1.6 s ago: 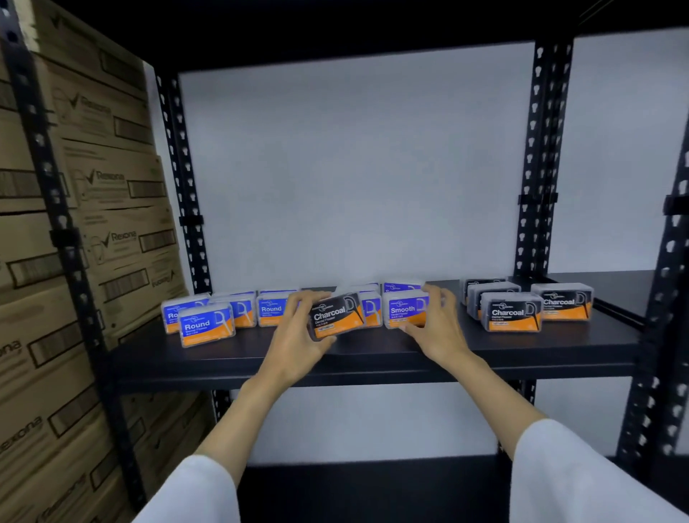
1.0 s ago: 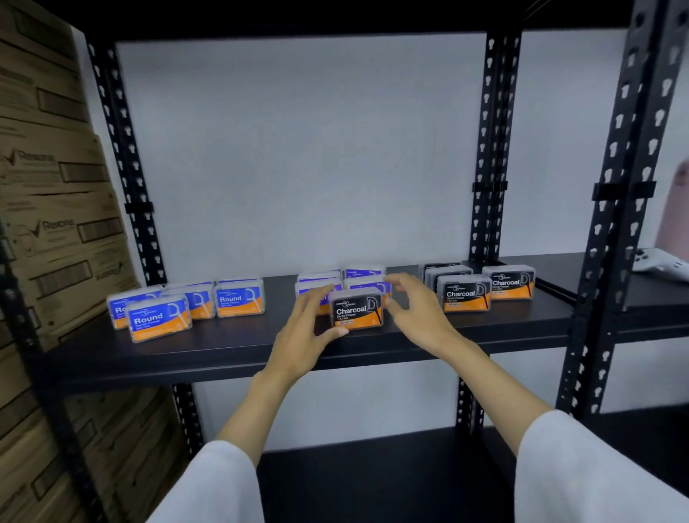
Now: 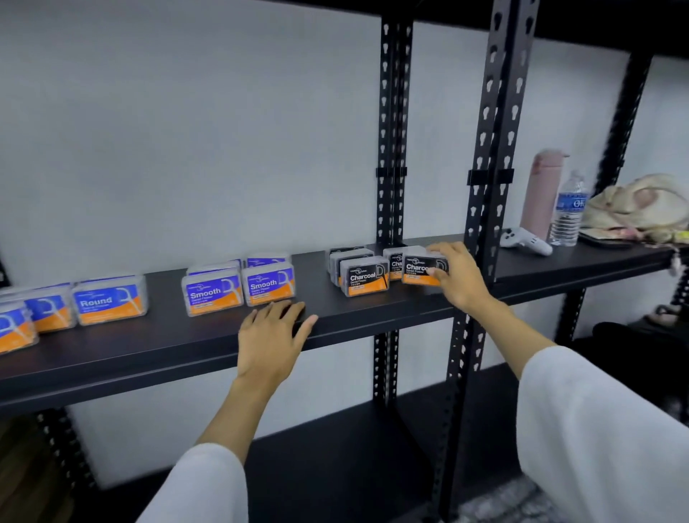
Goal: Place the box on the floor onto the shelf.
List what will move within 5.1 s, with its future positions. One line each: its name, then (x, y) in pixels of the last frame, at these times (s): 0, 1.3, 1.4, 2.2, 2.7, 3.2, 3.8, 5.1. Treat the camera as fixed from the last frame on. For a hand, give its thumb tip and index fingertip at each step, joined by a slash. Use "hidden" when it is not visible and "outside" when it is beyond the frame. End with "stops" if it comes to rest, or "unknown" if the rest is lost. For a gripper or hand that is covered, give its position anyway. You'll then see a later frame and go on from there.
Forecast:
black and orange Charcoal flosser box: (424, 269) (404, 269) stops
purple and orange Smooth flosser box: hidden hidden outside outside outside outside outside (167, 313)
black and orange Charcoal flosser box: hidden hidden hidden outside outside outside outside (279, 290)
left hand: (310, 318)/(296, 312) (285, 315)/(283, 304) (278, 329)/(279, 319) outside outside outside outside (153, 324)/(156, 286)
right hand: (433, 271)/(429, 250) (375, 287)/(371, 271) (356, 309)/(351, 296) outside outside outside outside (256, 317)/(277, 263)

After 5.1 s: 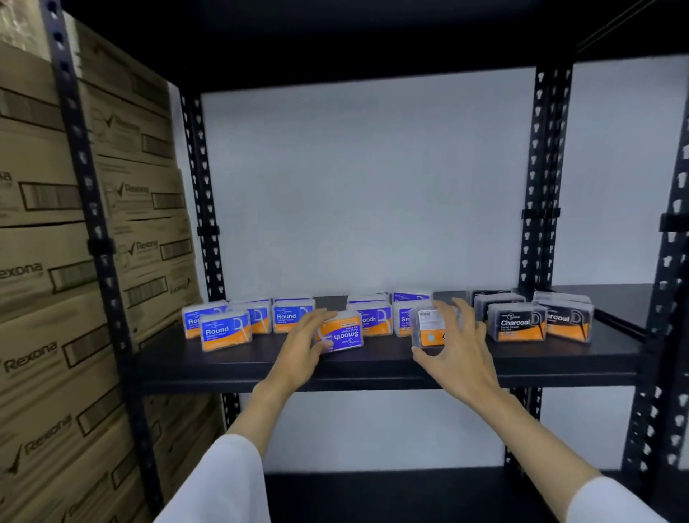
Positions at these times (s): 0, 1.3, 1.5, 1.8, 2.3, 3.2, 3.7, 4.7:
purple and orange Smooth flosser box: (340, 332) (346, 320) (340, 325) (320, 324) (331, 335) (367, 329) stops
black and orange Charcoal flosser box: (434, 326) (415, 330) (415, 330) (415, 331) (416, 330) (439, 336) (445, 325) (496, 331)
left hand: (329, 340)/(333, 310) (356, 307)/(350, 291) (340, 313)/(327, 302) (315, 317)/(298, 304) (327, 339)/(321, 315) (369, 340)/(345, 304) (366, 338)/(347, 304) (444, 355)/(438, 334)
right hand: (413, 347)/(434, 300) (393, 340)/(420, 311) (393, 341)/(420, 312) (394, 340)/(420, 311) (394, 340)/(421, 311) (422, 344)/(439, 324) (437, 334)/(435, 308) (493, 328)/(488, 310)

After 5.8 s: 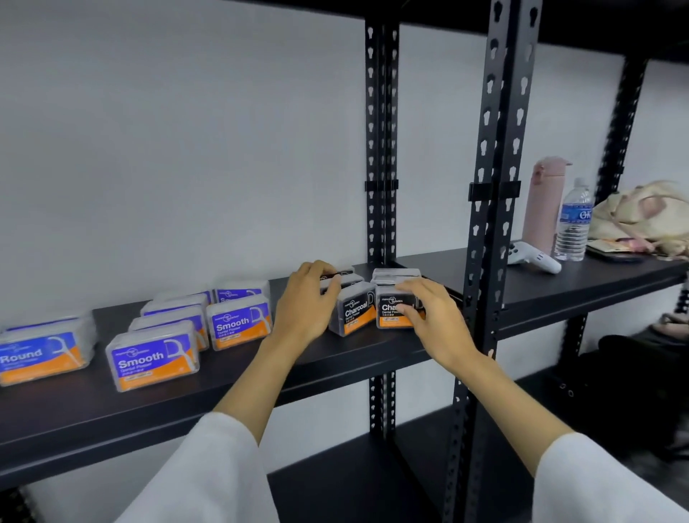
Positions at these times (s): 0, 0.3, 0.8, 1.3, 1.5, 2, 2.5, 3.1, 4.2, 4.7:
black and orange Charcoal flosser box: (397, 288) (397, 288) (396, 286) (382, 282) (381, 281) (381, 281) (387, 280) (387, 280) (387, 282) (389, 294)
black and orange Charcoal flosser box: (356, 308) (352, 310) (352, 310) (352, 310) (352, 310) (352, 310) (356, 310) (351, 306) (350, 307) (347, 320)
left hand: (335, 274)/(336, 270) (336, 268)/(337, 264) (349, 273)/(339, 261) (343, 274)/(339, 271) (339, 278)/(336, 272) (345, 278)/(337, 273) (353, 295)/(352, 286) (340, 307)/(341, 282) (361, 298)/(331, 271) (358, 312)/(326, 280)
right hand: (400, 306)/(397, 284) (391, 278)/(391, 259) (383, 275)/(378, 271) (374, 267)/(367, 263) (377, 278)/(367, 268) (377, 278)/(364, 268) (387, 289)/(383, 271) (407, 293)/(395, 275) (376, 279)/(384, 261) (376, 290)/(387, 269)

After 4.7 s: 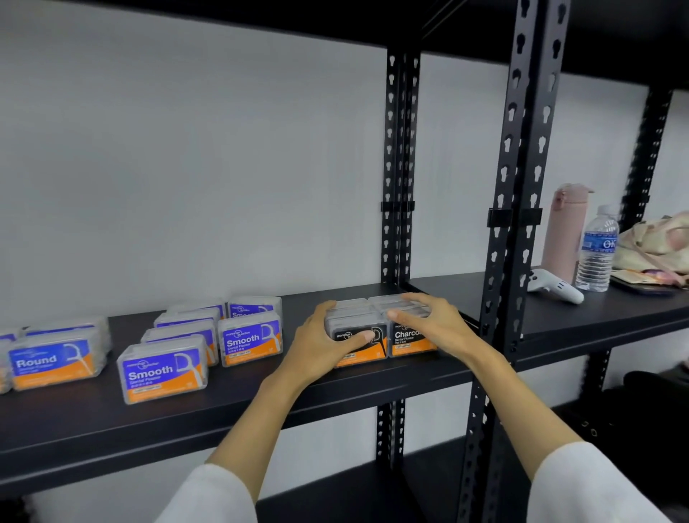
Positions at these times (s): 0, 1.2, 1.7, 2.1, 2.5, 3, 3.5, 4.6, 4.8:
purple and orange Smooth flosser box: (251, 339) (244, 340) (250, 349) (235, 360) (237, 358) (239, 359) (237, 360) (232, 361) (230, 362)
left hand: (370, 335)/(339, 300) (140, 361)/(144, 333) (134, 383)/(133, 344) (140, 383)/(137, 343) (131, 388)/(124, 347) (126, 390)/(124, 348) (126, 369)/(118, 329) (156, 359)/(158, 328) (158, 357)/(159, 328)
right hand: (389, 312)/(401, 291) (237, 336)/(228, 318) (242, 347)/(223, 324) (216, 359)/(206, 328) (220, 363)/(221, 327) (229, 358)/(229, 329) (231, 350)/(231, 324) (222, 354)/(226, 325) (227, 306)/(230, 286)

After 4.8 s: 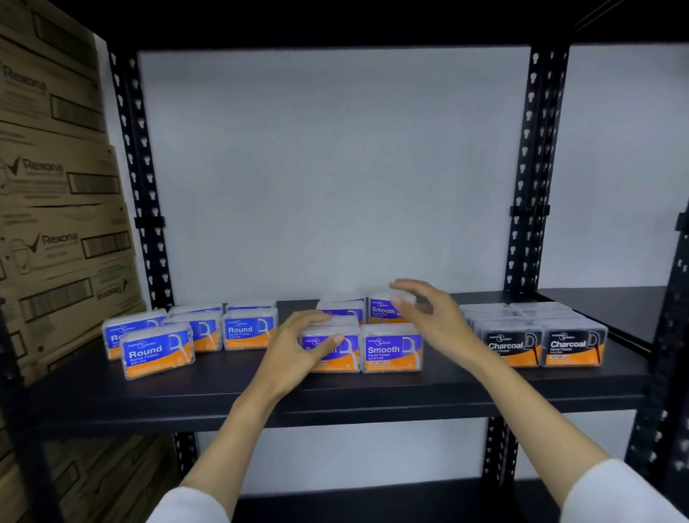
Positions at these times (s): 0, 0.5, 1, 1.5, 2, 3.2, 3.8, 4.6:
purple and orange Smooth flosser box: (390, 310) (390, 310) (388, 326) stops
left hand: (339, 337)/(332, 313) (340, 339)/(331, 311) (340, 339)/(331, 312) (340, 338)/(333, 314) (326, 322)/(321, 296) (326, 296)/(326, 309) (356, 334)/(344, 308) (333, 313)/(303, 293)
right hand: (392, 299)/(389, 282) (383, 307)/(377, 292) (368, 315)/(366, 317) (384, 354)/(372, 317) (380, 329)/(373, 305) (403, 304)/(397, 303) (373, 344)/(373, 307) (392, 317)/(406, 299)

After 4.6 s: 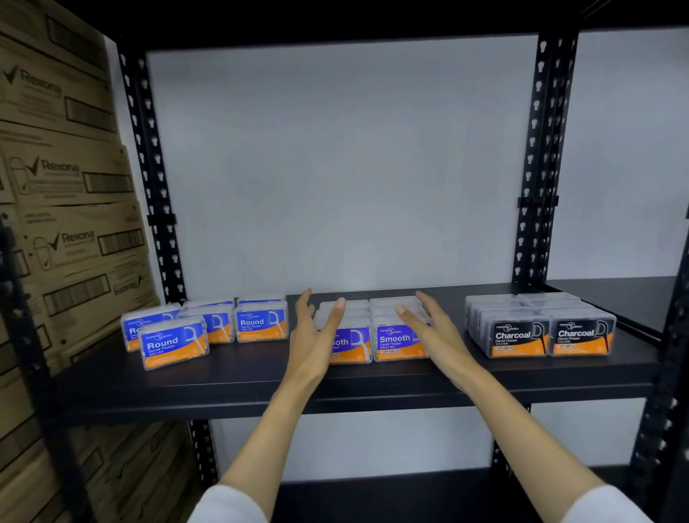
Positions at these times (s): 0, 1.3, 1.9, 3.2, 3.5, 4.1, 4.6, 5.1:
blue and orange Round flosser box: (262, 321) (262, 321) (262, 321) (252, 338) (241, 340) (243, 343) (237, 345) (238, 346)
left hand: (342, 304)/(312, 285) (328, 310)/(309, 288) (148, 376)/(153, 357) (178, 346)/(174, 318) (179, 347)/(175, 320) (177, 349)/(177, 320) (186, 350)/(185, 321) (174, 318)/(176, 295)
right hand: (399, 308)/(414, 290) (403, 314)/(421, 286) (263, 341)/(257, 319) (245, 349)/(241, 330) (233, 336)/(225, 330) (235, 343)/(228, 318) (233, 349)/(218, 321) (227, 317)/(230, 295)

